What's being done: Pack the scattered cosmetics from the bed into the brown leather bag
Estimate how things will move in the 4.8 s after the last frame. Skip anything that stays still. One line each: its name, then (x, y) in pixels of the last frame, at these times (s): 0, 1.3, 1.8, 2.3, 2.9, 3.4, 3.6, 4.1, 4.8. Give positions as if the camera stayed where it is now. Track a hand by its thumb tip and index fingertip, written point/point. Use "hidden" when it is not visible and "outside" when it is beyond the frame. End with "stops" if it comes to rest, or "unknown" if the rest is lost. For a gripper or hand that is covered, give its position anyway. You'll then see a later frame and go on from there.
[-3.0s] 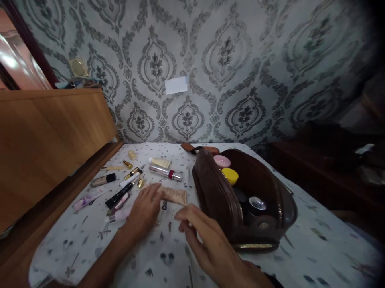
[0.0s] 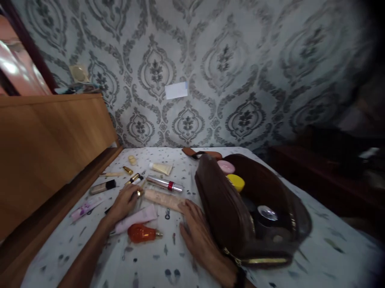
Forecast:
slim beige tube with silver cap: (113, 174) hidden (113, 174) (110, 178) (129, 180) (148, 208) (146, 209) stops
left hand: (139, 193)/(142, 193) (115, 174)/(114, 171) (113, 174)/(111, 171) (110, 176)/(108, 178) (121, 179)/(120, 181) (140, 206)/(141, 200) (138, 203)/(141, 198) (135, 199)/(138, 197) (136, 200)/(139, 197)
right hand: (185, 224)/(178, 204) (182, 218)/(178, 205) (183, 218)/(179, 206) (183, 219)/(179, 205) (162, 208)/(161, 201) (160, 211)/(159, 221) (159, 211)/(159, 220) (156, 216)/(156, 217) (158, 217)/(157, 215)

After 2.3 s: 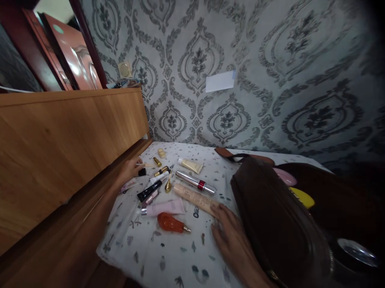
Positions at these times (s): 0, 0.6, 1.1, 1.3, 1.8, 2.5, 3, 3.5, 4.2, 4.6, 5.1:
slim beige tube with silver cap: (144, 166) (163, 171) (181, 202) (180, 202) (178, 203) (180, 205) (181, 205) (181, 205) (181, 207) (183, 206) (182, 203)
left hand: (145, 164)/(143, 165) (156, 168)/(154, 170) (174, 198)/(173, 193) (173, 194)/(174, 191) (170, 190)/(171, 189) (171, 191)/(172, 189) (172, 190)/(173, 190) (171, 193)/(173, 189) (170, 186)/(169, 190) (170, 185)/(168, 190) (170, 188)/(167, 183)
right hand: (216, 223)/(213, 207) (197, 206)/(194, 198) (196, 208)/(193, 217) (195, 208)/(193, 217) (191, 212)/(189, 213) (194, 214)/(190, 211) (195, 213)/(189, 208) (197, 210)/(188, 208) (191, 214)/(191, 204) stops

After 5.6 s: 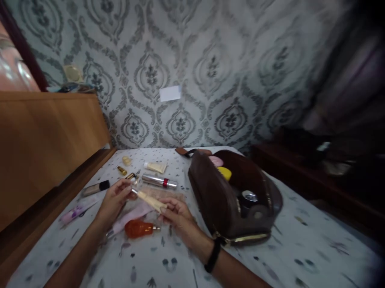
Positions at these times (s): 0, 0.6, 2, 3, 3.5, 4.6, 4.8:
slim beige tube with silver cap: (149, 199) (203, 153) (245, 168) hidden (242, 168) (234, 165) (234, 165)
left hand: (135, 185)/(133, 183) (184, 137)/(175, 133) (238, 159)/(236, 156) unknown
right hand: (159, 209)/(159, 203) (175, 189)/(169, 198) (174, 193)/(170, 198) (175, 191)/(171, 200) (173, 194)/(172, 202) (171, 195)/(168, 195) (170, 196)/(168, 195)

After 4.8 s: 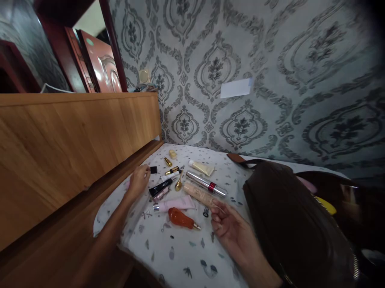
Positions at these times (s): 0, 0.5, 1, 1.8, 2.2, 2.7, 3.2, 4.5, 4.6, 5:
black tube with silver cap: (162, 186) (162, 186) (162, 186) (162, 186) (163, 187) (163, 188) (167, 181) (202, 213) (206, 217) (211, 216)
left hand: (150, 172)/(152, 173) (145, 184)/(147, 178) (163, 177)/(163, 177) (165, 180)/(162, 183) (164, 185)/(164, 186) (163, 186)/(164, 181) (168, 181)/(171, 174) outside/(277, 287) (262, 281)/(259, 271) (243, 239)/(250, 224)

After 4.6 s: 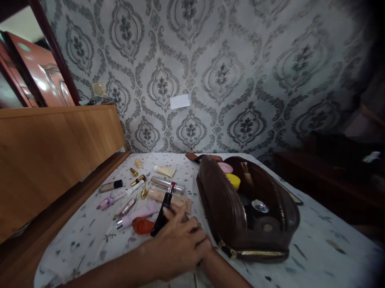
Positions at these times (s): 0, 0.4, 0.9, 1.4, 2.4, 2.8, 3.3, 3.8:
black tube with silver cap: (162, 214) (163, 211) (165, 207) (160, 194) (218, 164) (249, 168) (260, 177) hidden
left hand: (203, 251)/(202, 244) (184, 222)/(189, 208) (163, 185)/(159, 190) (149, 178)/(148, 177) (202, 145)/(198, 147) (237, 151)/(236, 154) (255, 163)/(253, 166) (257, 173)/(256, 173)
right hand: (167, 213)/(170, 204) (173, 205)/(166, 207) (162, 208)/(157, 202) (173, 199)/(174, 205) (177, 199)/(174, 202) (178, 199)/(174, 202) (177, 201)/(173, 203) (173, 205)/(170, 210)

